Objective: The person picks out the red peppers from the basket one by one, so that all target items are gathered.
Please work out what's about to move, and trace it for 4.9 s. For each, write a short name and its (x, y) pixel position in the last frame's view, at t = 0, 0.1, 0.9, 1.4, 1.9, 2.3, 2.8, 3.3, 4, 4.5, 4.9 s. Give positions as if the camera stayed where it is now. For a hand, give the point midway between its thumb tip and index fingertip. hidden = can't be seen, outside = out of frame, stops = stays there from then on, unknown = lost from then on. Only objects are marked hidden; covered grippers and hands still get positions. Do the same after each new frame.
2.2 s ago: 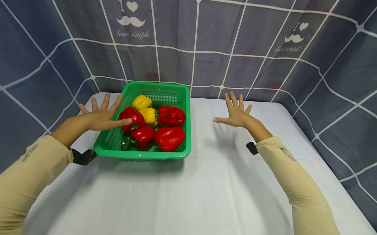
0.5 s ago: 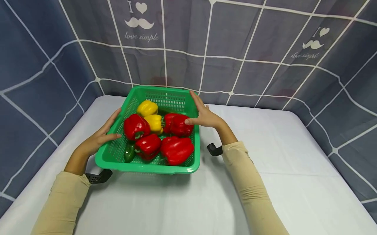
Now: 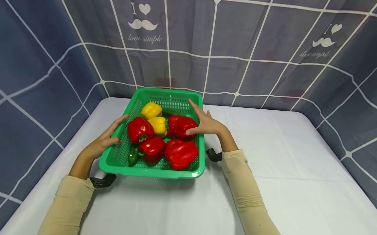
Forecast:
small red bell pepper: (186, 127) (186, 127) (186, 127) (186, 127) (187, 128) (187, 128) (189, 123) (193, 118) (207, 115) (214, 115) (217, 115)
right hand: (184, 115) (185, 116) (182, 121) (183, 123) (183, 126) (182, 126) (185, 121) (190, 117) (204, 113) (211, 114) (214, 114)

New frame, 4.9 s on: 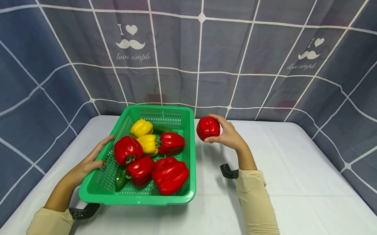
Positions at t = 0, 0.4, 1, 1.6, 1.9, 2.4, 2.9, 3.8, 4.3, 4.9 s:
small red bell pepper: (208, 129) (209, 131) (209, 132) (208, 133) (209, 134) (208, 135) (206, 135) (205, 136) stops

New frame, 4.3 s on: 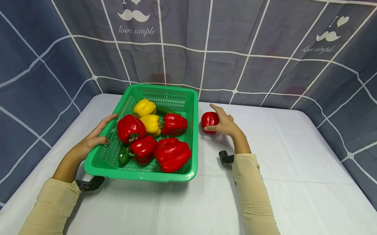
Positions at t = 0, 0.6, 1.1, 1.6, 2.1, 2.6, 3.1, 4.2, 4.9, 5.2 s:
large red bell pepper: (173, 156) (173, 156) (173, 156) (173, 156) (173, 156) (173, 156) (161, 156) (165, 139) (194, 115) (212, 107)
right hand: (206, 116) (203, 111) (190, 118) (177, 136) (167, 144) (160, 155) (159, 158) (164, 138) (196, 111) (215, 104)

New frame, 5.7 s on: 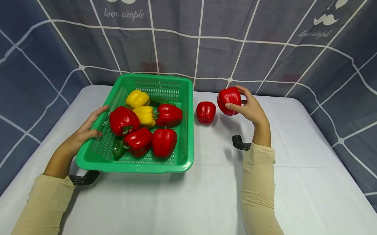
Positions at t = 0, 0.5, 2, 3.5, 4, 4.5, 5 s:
large red bell pepper: (229, 101) (234, 104) (231, 111) (231, 115) (230, 114) stops
right hand: (231, 94) (236, 97) (232, 105) (232, 105) (234, 104) stops

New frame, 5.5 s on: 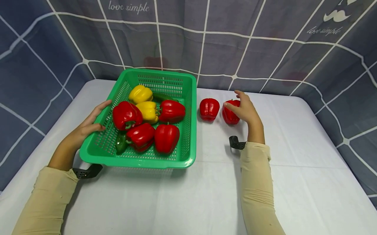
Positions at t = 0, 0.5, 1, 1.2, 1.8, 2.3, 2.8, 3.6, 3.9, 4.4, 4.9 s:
right hand: (230, 96) (222, 93) (199, 96) (188, 101) (169, 116) (161, 129) (163, 137) stops

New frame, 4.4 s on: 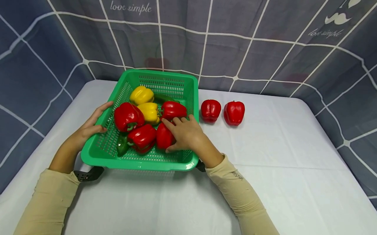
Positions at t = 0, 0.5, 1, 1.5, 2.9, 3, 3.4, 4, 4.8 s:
smooth red bell pepper: (166, 136) (168, 135) (167, 133) (167, 130) (177, 118) (179, 117) (189, 113) (199, 111) (206, 113)
right hand: (162, 136) (164, 136) (163, 134) (163, 131) (177, 118) (179, 117) (189, 112) (200, 110) (209, 113)

